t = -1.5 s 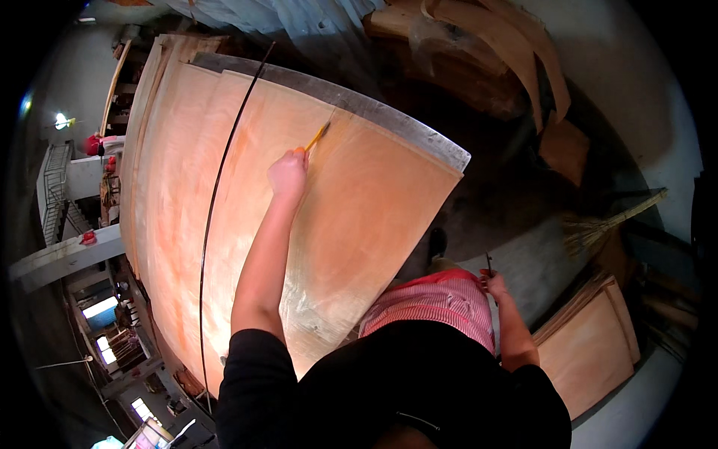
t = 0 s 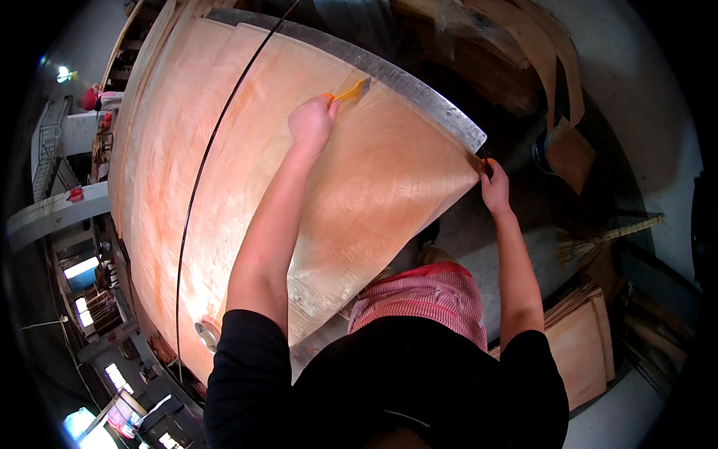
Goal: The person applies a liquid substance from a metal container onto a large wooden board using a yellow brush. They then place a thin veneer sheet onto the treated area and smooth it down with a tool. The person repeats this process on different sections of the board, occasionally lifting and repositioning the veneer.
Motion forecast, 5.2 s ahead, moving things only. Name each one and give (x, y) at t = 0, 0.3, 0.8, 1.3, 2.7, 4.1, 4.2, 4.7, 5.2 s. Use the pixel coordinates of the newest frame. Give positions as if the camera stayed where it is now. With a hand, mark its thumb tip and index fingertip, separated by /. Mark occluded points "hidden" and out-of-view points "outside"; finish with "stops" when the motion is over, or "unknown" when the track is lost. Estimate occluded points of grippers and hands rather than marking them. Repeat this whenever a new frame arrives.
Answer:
yellow brush: (350, 93) (327, 128) (284, 195) (262, 236) (231, 260) (228, 333) (224, 337) (238, 275) (232, 269)
small dark knife: (486, 165) (486, 167) (492, 168) (496, 167) (521, 216) (350, 241) (352, 239) (357, 235) (355, 251)
thin veneer sheet with taped patch: (320, 185) (314, 189) (302, 208) (292, 222) (286, 234) stops
left hand: (337, 103)/(329, 107) (312, 141)/(304, 145) (271, 214)/(266, 216) (253, 260)/(251, 262) (222, 265)/(219, 265) (229, 344)/(233, 347) (226, 347)/(230, 347) (231, 291)/(236, 290) (222, 275)/(223, 275)
right hand: (482, 170)/(485, 161) (486, 175)/(488, 162) (490, 173)/(492, 159) (494, 172)/(496, 159) (518, 209)/(522, 203) (351, 248)/(346, 231) (354, 247)/(348, 229) (363, 247)/(373, 240) (367, 259)/(372, 256)

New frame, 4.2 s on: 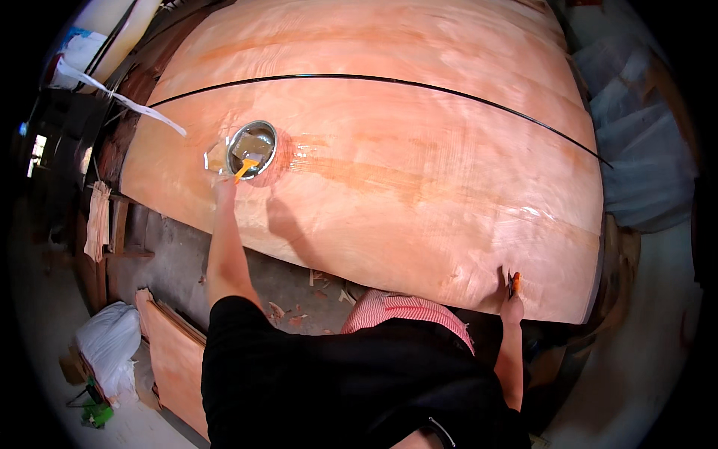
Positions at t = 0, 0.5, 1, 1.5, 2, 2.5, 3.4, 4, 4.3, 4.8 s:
yellow brush: (246, 167) (402, 176) (430, 176) (478, 201) (456, 185) (337, 171) (249, 165) (251, 148) (267, 107) (228, 128)
small dark knife: (510, 285) (505, 283) (495, 290) (486, 293) (487, 295) (504, 297) (426, 363) (366, 323) (337, 304) (348, 311)
left hand: (233, 176)/(234, 182) (379, 174)/(375, 177) (428, 167)/(418, 164) (487, 188)/(478, 183) (452, 175)/(443, 170) (314, 182)/(313, 189) (231, 178)/(236, 183) (227, 153)/(230, 159) (247, 111)/(248, 116) (215, 119)/(215, 121)
right hand: (507, 290)/(513, 277) (503, 295)/(506, 297) (497, 303)/(497, 304) (490, 309)/(490, 309) (491, 310)/(491, 311) (501, 303)/(506, 303) (423, 360)/(435, 355) (358, 324)/(365, 325) (331, 302)/(341, 301) (350, 320)/(358, 329)

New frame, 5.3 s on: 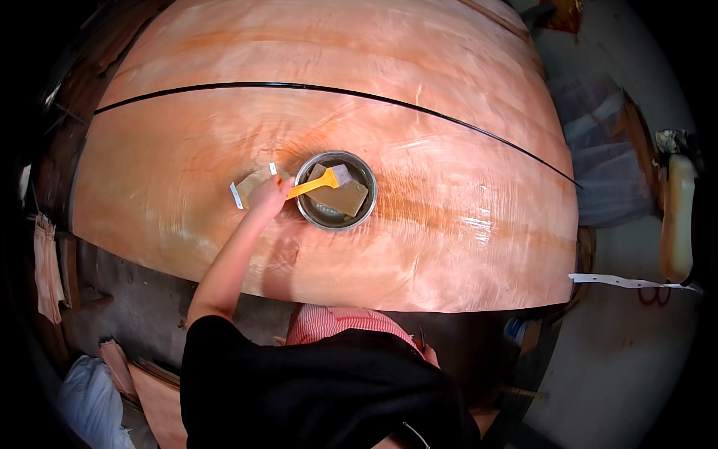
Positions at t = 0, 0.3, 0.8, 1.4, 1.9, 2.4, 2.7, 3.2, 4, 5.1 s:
yellow brush: (322, 181) (96, 123) stops
metal bowl with sponge: (335, 191) (335, 191) (333, 193) (244, 324) (182, 382) (121, 369) (95, 351) (61, 299) (50, 193) (98, 132)
small dark knife: (422, 339) (416, 345) (407, 355) (397, 365) (361, 343) (198, 320) (137, 284) (90, 204) (88, 210) (82, 211)
left hand: (291, 182)/(280, 187) (309, 213)/(308, 211) (310, 220)/(310, 213) (234, 341)/(234, 332) (194, 398)/(192, 389) (139, 387)/(137, 381) (112, 370)/(110, 365) (70, 320)/(71, 317) (49, 209)/(52, 205) (96, 136)/(100, 135)
right hand: (417, 342)/(416, 348) (412, 352)/(414, 356) (398, 355)/(399, 355) (394, 371)/(397, 373) (360, 351)/(366, 353) (201, 325)/(201, 319) (140, 288)/(138, 283) (92, 200)/(91, 192) (90, 209)/(91, 196) (81, 211)/(86, 207)

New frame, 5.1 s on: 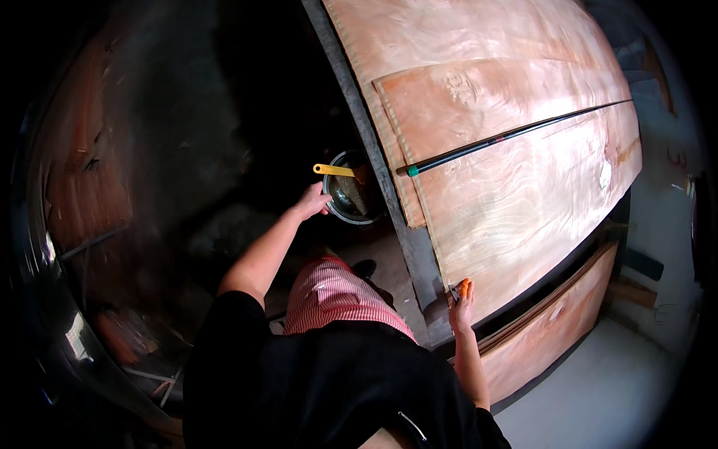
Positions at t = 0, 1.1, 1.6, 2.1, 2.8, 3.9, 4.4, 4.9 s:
small dark knife: (454, 294) (414, 120) (476, 283) (458, 286) (505, 324) (492, 433) stops
long black rod: (522, 130) (546, 137) (393, 231) (407, 233) (446, 310) (467, 435) (463, 434) (460, 435)
thin veneer sheet with taped patch: (538, 180) (536, 182) (544, 193) (557, 206) (570, 235) (549, 341) (540, 332) (546, 331)
left hand: (330, 198)/(333, 191) (403, 201)/(404, 190) (366, 262)/(357, 258) (413, 268)/(409, 253) (396, 321)/(404, 302) (464, 324)/(453, 321) (460, 304)/(462, 304) (472, 295)/(474, 295)
right hand: (453, 296)/(466, 282) (422, 134)/(424, 128) (466, 288)/(465, 284) (452, 292)/(451, 284) (490, 320)/(482, 324) (488, 432)/(486, 434) (484, 429)/(479, 432) (483, 427)/(480, 427)

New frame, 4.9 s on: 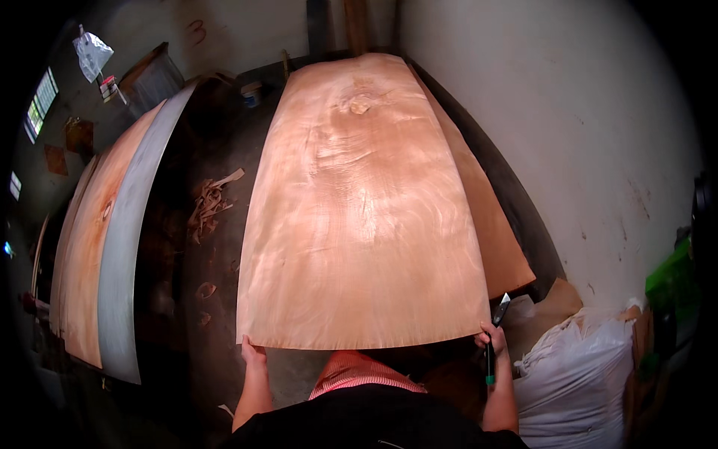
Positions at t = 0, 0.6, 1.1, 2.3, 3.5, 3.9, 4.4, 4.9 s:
small dark knife: (500, 310) (507, 314) (504, 312) (478, 321) (476, 318) (468, 328) (452, 346) (441, 354)
long black rod: (490, 365) (495, 366) (496, 355) (479, 360) (476, 359) (465, 367) (443, 381) (431, 388)
thin veneer sheet with taped patch: (361, 196) (354, 183) (357, 187) (312, 241) (311, 247) (317, 275) (309, 232) (314, 217)
left hand: (243, 333)/(250, 327) (253, 327)/(257, 329) (269, 331)/(272, 332) (266, 354)/(269, 356) (266, 354)/(270, 354) (259, 354)/(264, 357) (250, 358)/(252, 363) (244, 365)/(246, 367)
right hand: (483, 322)/(482, 327) (489, 320)/(489, 324) (488, 323)/(490, 327) (467, 328)/(482, 319) (466, 325)/(479, 316) (455, 333)/(468, 328) (441, 345)/(446, 345) (431, 351)/(436, 353)

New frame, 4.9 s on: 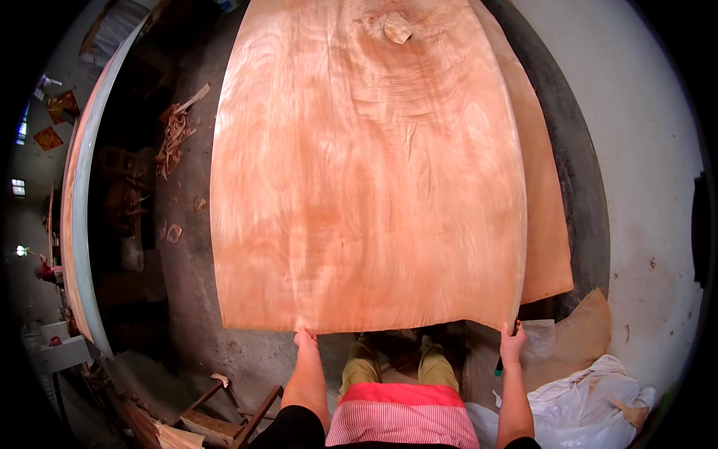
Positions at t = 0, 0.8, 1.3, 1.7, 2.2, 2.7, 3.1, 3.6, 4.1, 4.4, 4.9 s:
small dark knife: (515, 327) (518, 320) (516, 302) (518, 302) (511, 304) (537, 369) (553, 390) (485, 411) (452, 379) (424, 416) (425, 411)
long black rod: (499, 365) (507, 362) hidden hidden hidden (541, 335) (551, 173) (506, 152) (467, 160) (440, 171) (407, 169)
thin veneer sheet with taped patch: (370, 152) (393, 209) (399, 229) (403, 228) (401, 227) (422, 146) stops
left hand: (303, 324)/(304, 326) (301, 326)/(308, 329) (310, 322)/(315, 318) (308, 323)/(314, 320) (312, 320)/(316, 317) (372, 368)/(360, 356) (366, 358)/(355, 347) (310, 342)/(304, 333) (269, 386)/(264, 378) (256, 409)/(251, 402) (223, 379)/(222, 372)
right hand: (506, 323)/(510, 324) (514, 318)/(519, 318) (514, 306)/(522, 307) (515, 305)/(523, 304) (508, 309)/(519, 305) (535, 368)/(540, 369) (547, 392)/(555, 391) (486, 411)/(482, 416) (443, 388)/(449, 385) (416, 420)/(423, 417) (421, 415)/(428, 413)

